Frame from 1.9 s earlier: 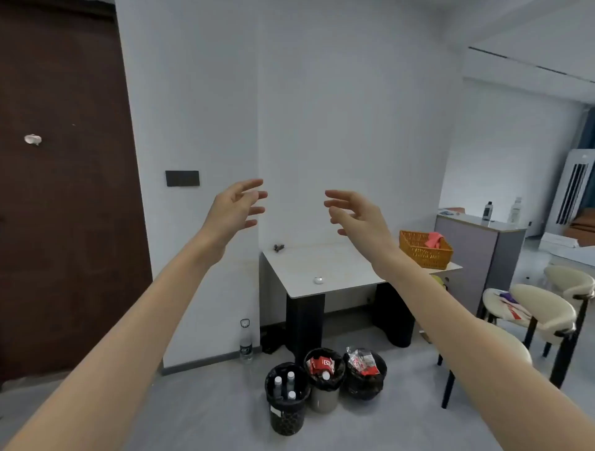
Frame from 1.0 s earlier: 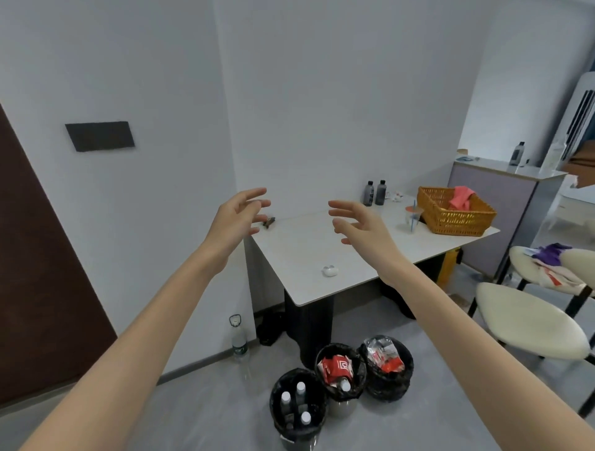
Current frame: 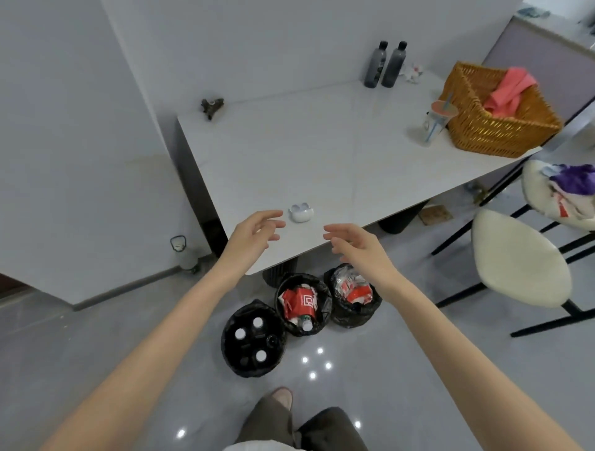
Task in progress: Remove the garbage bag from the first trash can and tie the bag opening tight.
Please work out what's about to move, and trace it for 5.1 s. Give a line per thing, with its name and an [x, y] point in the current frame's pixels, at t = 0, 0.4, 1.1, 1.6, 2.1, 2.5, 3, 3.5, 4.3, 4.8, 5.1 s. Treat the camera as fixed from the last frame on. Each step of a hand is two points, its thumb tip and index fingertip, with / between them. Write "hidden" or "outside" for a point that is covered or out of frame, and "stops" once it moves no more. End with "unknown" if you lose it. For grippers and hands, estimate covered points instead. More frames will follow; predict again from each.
black patterned trash can with gold rim: [254, 342] [254, 342] [254, 342] [254, 342] [252, 338] [268, 361] [277, 372] [278, 373] [283, 387] stops
black garbage bag with bottles: [253, 338] [253, 338] [253, 338] [253, 338] [254, 340] [269, 361] [276, 368] [273, 364] [282, 377] [279, 370] [275, 362]
left hand: [273, 220]/[284, 210] [294, 260]/[302, 253] [273, 348]/[279, 338] [256, 344]/[259, 336] [257, 360]/[257, 350] [261, 397]/[257, 387] [270, 414]/[266, 412] [272, 407]/[274, 407] [271, 430]/[271, 428] [261, 396]/[257, 398] [258, 385]/[243, 392]
right hand: [333, 237]/[323, 226] [340, 260]/[331, 256] [309, 330]/[301, 328] [278, 347]/[272, 346] [282, 364]/[275, 362] [296, 387]/[286, 383] [314, 382]/[307, 375] [306, 380]/[301, 378] [318, 384]/[325, 385] [310, 371]/[314, 359] [299, 361]/[302, 347]

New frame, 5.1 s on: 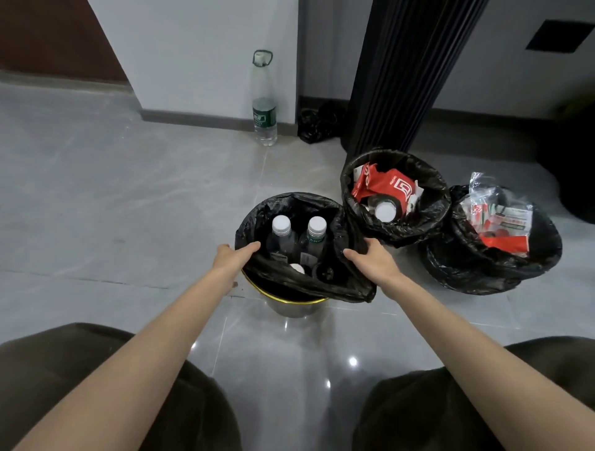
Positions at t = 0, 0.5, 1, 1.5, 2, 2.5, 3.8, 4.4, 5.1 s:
black patterned trash can with gold rim: [296, 284] [289, 295] [287, 322] [288, 333] stops
black garbage bag with bottles: [302, 248] [296, 270] [299, 300] [297, 300] [297, 295] [296, 301] [296, 327] [300, 322] [300, 309]
left hand: [258, 242]/[234, 247] [233, 276]/[242, 267] [232, 271]/[226, 272] [218, 246]/[229, 255] [256, 251]/[235, 238] [218, 242]/[226, 245] [234, 323]/[233, 289] [278, 309]/[279, 308] [264, 272]/[265, 273]
right hand: [344, 247]/[358, 239] [348, 289]/[351, 287] [344, 254]/[359, 263] [349, 235]/[344, 236] [353, 262]/[355, 263] [377, 227]/[370, 231] [346, 336]/[332, 325] [291, 336]/[296, 268] [286, 300]/[289, 306]

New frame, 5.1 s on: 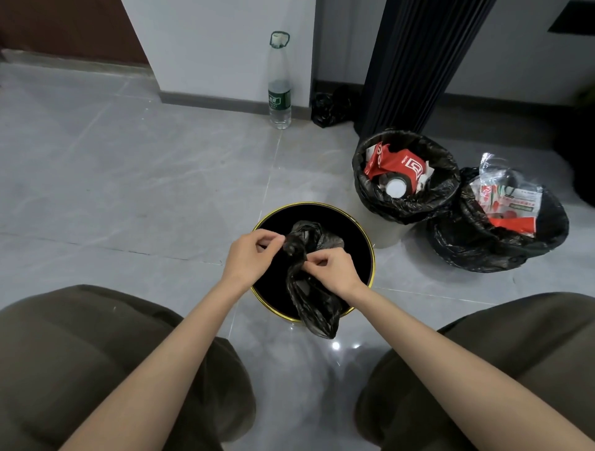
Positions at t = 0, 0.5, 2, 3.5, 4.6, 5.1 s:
black patterned trash can with gold rim: [312, 262] [311, 267] [313, 171] stops
black garbage bag with bottles: [312, 276] [317, 276] [435, 182] [337, 301] [335, 299] [340, 302]
left hand: [282, 236]/[283, 239] [269, 291]/[262, 294] [296, 195]/[296, 192] [296, 251]/[294, 255] [260, 245]/[263, 240] [278, 246]/[286, 241]
right hand: [301, 263]/[303, 270] [320, 251]/[320, 251] [517, 135]/[537, 117] [334, 267]/[336, 264] [315, 309]/[339, 241] [280, 297]/[294, 259]

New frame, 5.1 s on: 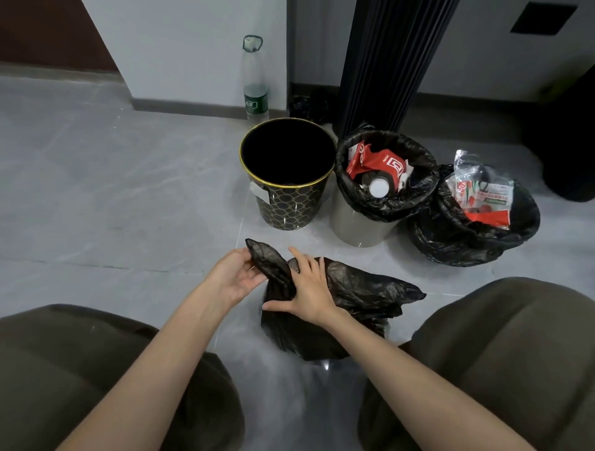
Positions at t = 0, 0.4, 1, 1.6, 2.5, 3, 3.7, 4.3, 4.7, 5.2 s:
black garbage bag with bottles: [324, 307] [324, 304] [327, 308] [327, 307] [327, 307] [327, 310] [323, 309] [333, 319] [335, 316] [334, 313]
left hand: [257, 253]/[265, 248] [241, 250]/[246, 246] [263, 286]/[258, 278] [261, 277]/[256, 280] [248, 285]/[255, 280] [271, 254]/[281, 266] [288, 246]/[303, 257] [336, 340]/[353, 275] [338, 326]/[348, 270] [346, 338]/[347, 266]
right hand: [262, 306]/[275, 265] [288, 289]/[283, 281] [298, 292]/[290, 283] [282, 289]/[286, 287] [284, 288]/[289, 289] [285, 288]/[286, 283] [375, 309]/[390, 269] [373, 273]/[373, 292] [406, 246]/[397, 276] [401, 276]/[397, 292]

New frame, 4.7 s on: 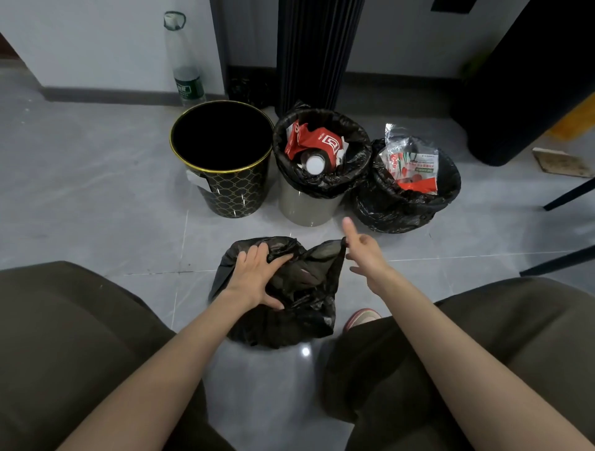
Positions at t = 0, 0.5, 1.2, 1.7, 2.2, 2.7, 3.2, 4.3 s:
black garbage bag with bottles: [281, 293] [281, 291] [274, 292] [271, 295] [265, 296] [267, 294] [266, 290] [266, 289]
left hand: [286, 303]/[292, 248] [294, 313]/[290, 244] [298, 269]/[296, 264] [288, 267]/[294, 261] [290, 295]/[301, 260] [321, 300]/[307, 241] [297, 266]/[294, 255] [292, 266]/[291, 261]
right hand: [339, 217]/[337, 247] [340, 247]/[338, 262] [320, 232]/[314, 242] [302, 296]/[298, 239] [309, 271]/[317, 271] [314, 267]/[320, 267] [319, 242]/[304, 241] [309, 254]/[324, 275]

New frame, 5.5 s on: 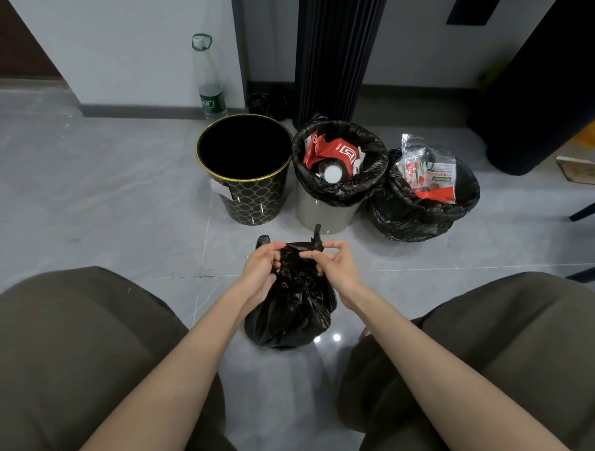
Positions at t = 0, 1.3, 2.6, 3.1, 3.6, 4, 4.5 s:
black garbage bag with bottles: [290, 297] [286, 305] [287, 302] [287, 305] [289, 307] [294, 312] [297, 314]
left hand: [274, 260]/[288, 247] [279, 259]/[275, 263] [272, 259]/[272, 257] [282, 291]/[282, 283] [264, 262]/[301, 235] [286, 273]/[287, 268] [284, 278]/[276, 282]
right hand: [313, 253]/[323, 246] [277, 265]/[269, 271] [291, 249]/[282, 258] [284, 271]/[283, 268] [298, 283]/[294, 278] [318, 277]/[308, 274] [308, 280]/[300, 273]

